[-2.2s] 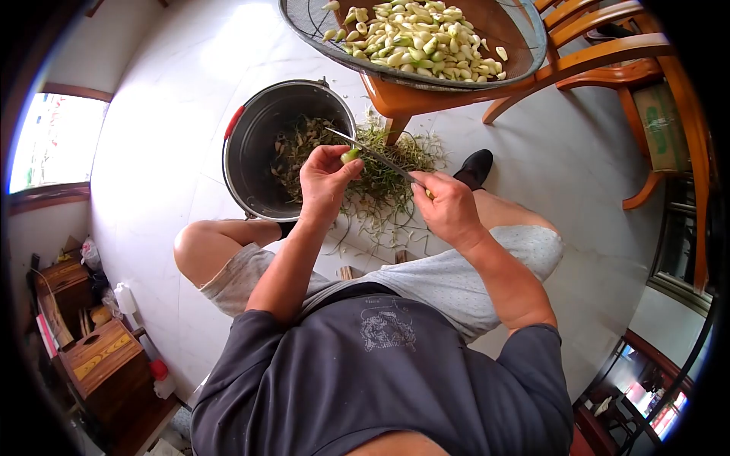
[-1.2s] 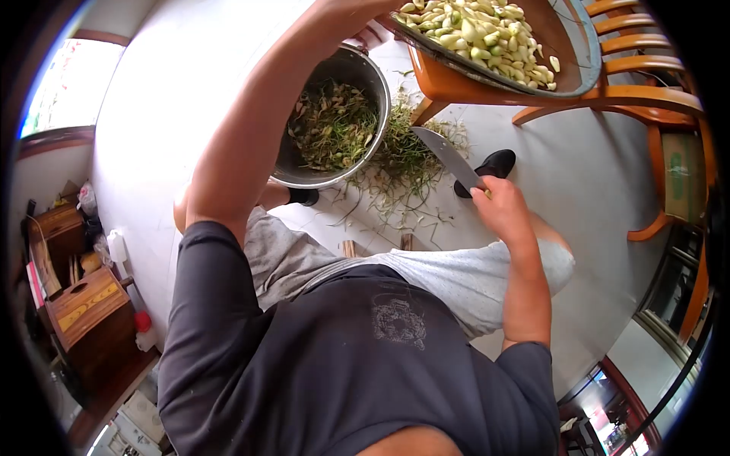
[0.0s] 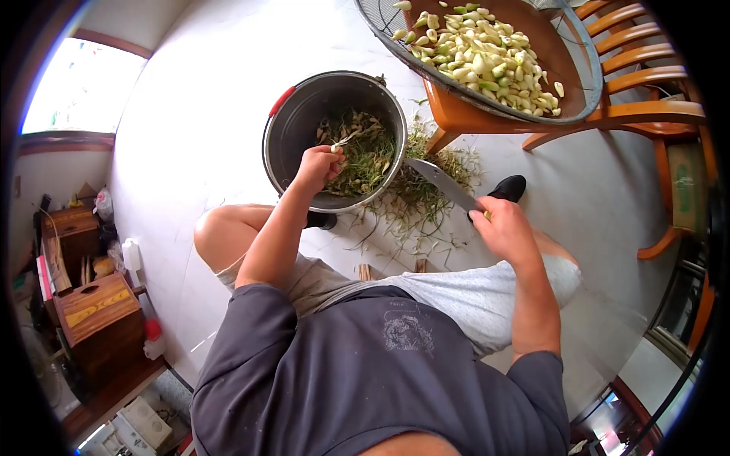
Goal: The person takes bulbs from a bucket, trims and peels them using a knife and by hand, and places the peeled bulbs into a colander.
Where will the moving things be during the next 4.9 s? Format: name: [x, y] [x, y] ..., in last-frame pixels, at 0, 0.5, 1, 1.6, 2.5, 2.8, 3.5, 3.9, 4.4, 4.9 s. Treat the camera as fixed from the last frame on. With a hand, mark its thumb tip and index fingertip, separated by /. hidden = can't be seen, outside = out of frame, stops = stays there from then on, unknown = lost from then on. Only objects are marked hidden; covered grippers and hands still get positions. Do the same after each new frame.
kitchen knife: [451, 188] [419, 193] [425, 194] [456, 178] [457, 169] [450, 172] [464, 195] [461, 188] [452, 188] [446, 171]
white bulb with green stem: [336, 147] [392, 165] [408, 173] [416, 173] [403, 152] [410, 155] hidden hidden hidden hidden
left hand: [340, 151]/[343, 152] [402, 171]/[410, 172] [412, 185]/[423, 175] [415, 176]/[423, 177] [410, 156]/[407, 150] [416, 159]/[414, 152] [493, 55]/[478, 76] [333, 137]/[332, 142] [341, 164]/[335, 155] [381, 148]/[383, 145]
right hand: [476, 214]/[477, 211] [456, 211]/[454, 195] [460, 209]/[459, 194] [476, 204]/[475, 190] [472, 202]/[473, 189] [469, 203]/[469, 193] [486, 219]/[490, 222] [482, 212]/[488, 215] [475, 208]/[482, 211] [473, 203]/[472, 190]

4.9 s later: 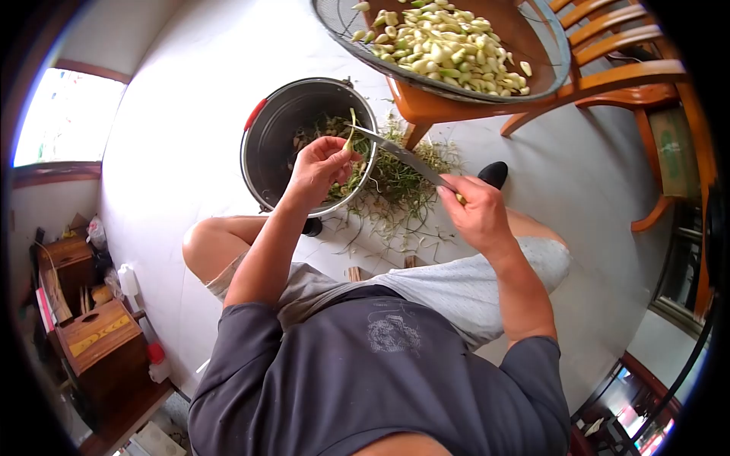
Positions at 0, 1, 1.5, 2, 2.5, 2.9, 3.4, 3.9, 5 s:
kitchen knife: [412, 162] [449, 164] [433, 159] [427, 164] [427, 168] [437, 181] [441, 182] [430, 184] [433, 190]
slender pale green bulb: [348, 146] [390, 160] [390, 152] [398, 151] [396, 150] [422, 67] hidden hidden hidden
left hand: [347, 148]/[350, 145] [387, 158]/[399, 152] [389, 156]/[385, 148] [395, 153]/[395, 150] [389, 148]/[392, 148] [410, 68]/[418, 67] [321, 140]/[320, 142] [319, 172]/[321, 169] [327, 152]/[325, 159]
right hand: [444, 190]/[441, 178] [472, 191]/[477, 197] [455, 191]/[454, 182] [453, 192]/[452, 182] [452, 195]/[453, 193] [459, 202]/[465, 206] [464, 205]/[470, 205] [453, 202]/[462, 205] [458, 209]/[461, 205]

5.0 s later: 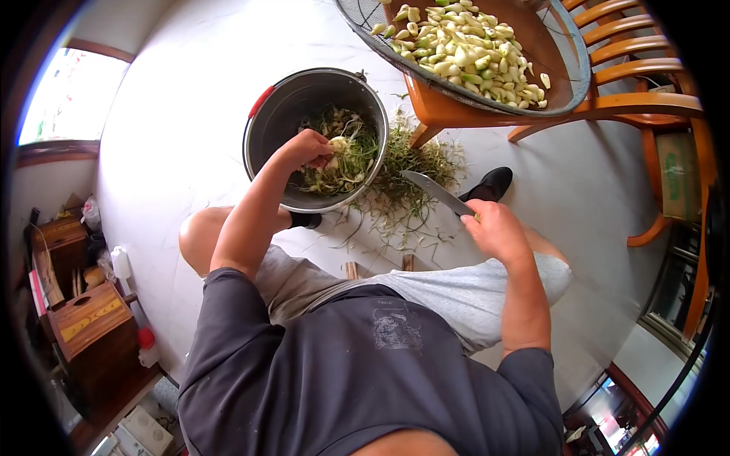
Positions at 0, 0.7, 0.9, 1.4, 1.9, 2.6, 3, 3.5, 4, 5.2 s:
kitchen knife: [443, 196] [438, 168] [421, 169] [423, 192] [420, 197] [426, 194] [456, 166] [454, 168] [438, 172] [440, 200]
white bulb with forked stem: [338, 145] [354, 137] [383, 155] hidden hidden hidden [416, 172] [389, 152] [401, 163] hidden
left hand: [335, 146]/[332, 154] [343, 140]/[359, 140] [377, 153]/[389, 154] [404, 165]/[415, 166] [404, 173]/[414, 170] [407, 178]/[415, 174] [415, 174]/[417, 169] [393, 157]/[393, 143] [404, 171]/[395, 159] [322, 120]/[320, 128]
right hand: [466, 218]/[469, 213] [463, 196]/[463, 188] [459, 197]/[455, 182] [462, 211]/[458, 193] [459, 213]/[456, 200] [466, 213]/[463, 195] [480, 205]/[480, 198] [475, 201]/[474, 187] [463, 207]/[462, 192] [467, 221]/[471, 223]

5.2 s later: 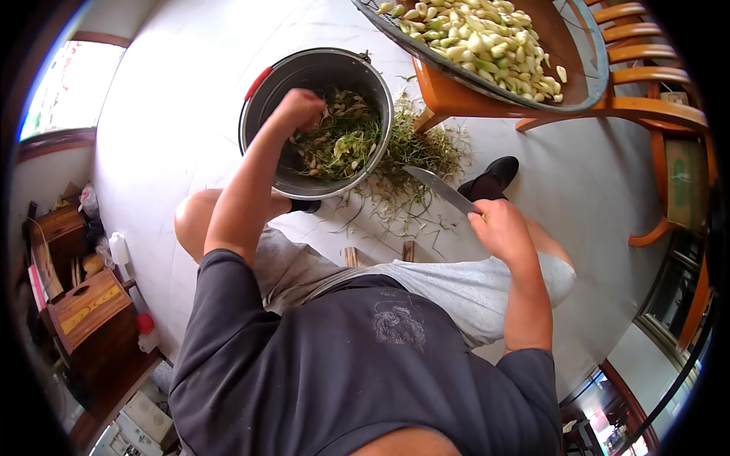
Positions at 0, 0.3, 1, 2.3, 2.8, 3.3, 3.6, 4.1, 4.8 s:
kitchen knife: [446, 192] [433, 191] [434, 183] [442, 171] [459, 158] [439, 163] [433, 169] [430, 175] [467, 172]
small white bulb: hidden hidden [315, 132] [409, 154] [393, 142] [416, 150] [413, 160] [415, 158] [418, 155]
left hand: [322, 103]/[320, 110] [313, 164]/[306, 166] [317, 140]/[314, 138] [415, 163]/[404, 161] [387, 142]/[388, 143] [404, 146]/[407, 148] [410, 154]/[413, 151] [412, 160]/[410, 155] [410, 151]/[413, 155]
right hand: [473, 216]/[478, 217] [464, 213]/[467, 212] [465, 209]/[461, 199] [471, 205]/[469, 198] [477, 194]/[479, 194] [468, 201]/[469, 188] [463, 205]/[464, 189] [463, 209]/[465, 190] [488, 202]/[488, 205]

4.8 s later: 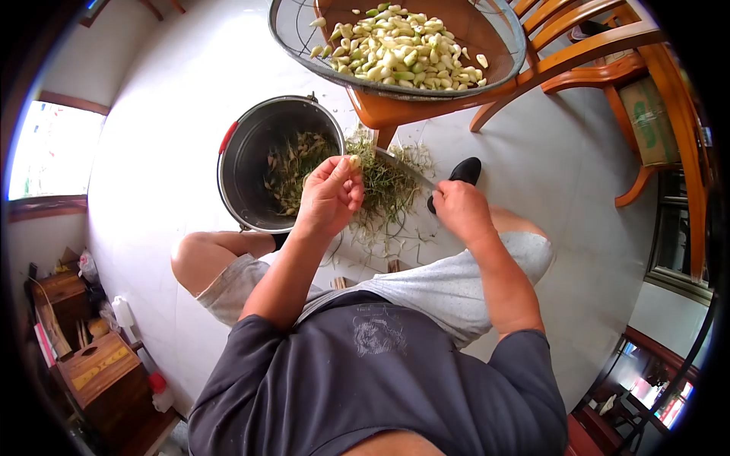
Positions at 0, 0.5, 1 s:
kitchen knife: [412, 172] [407, 179] [390, 182]
left hand: [346, 161]/[350, 164] [296, 61]/[304, 71] [291, 208]/[289, 207]
right hand: [438, 193]/[440, 197] [435, 198]/[439, 201] [417, 196]/[424, 197]

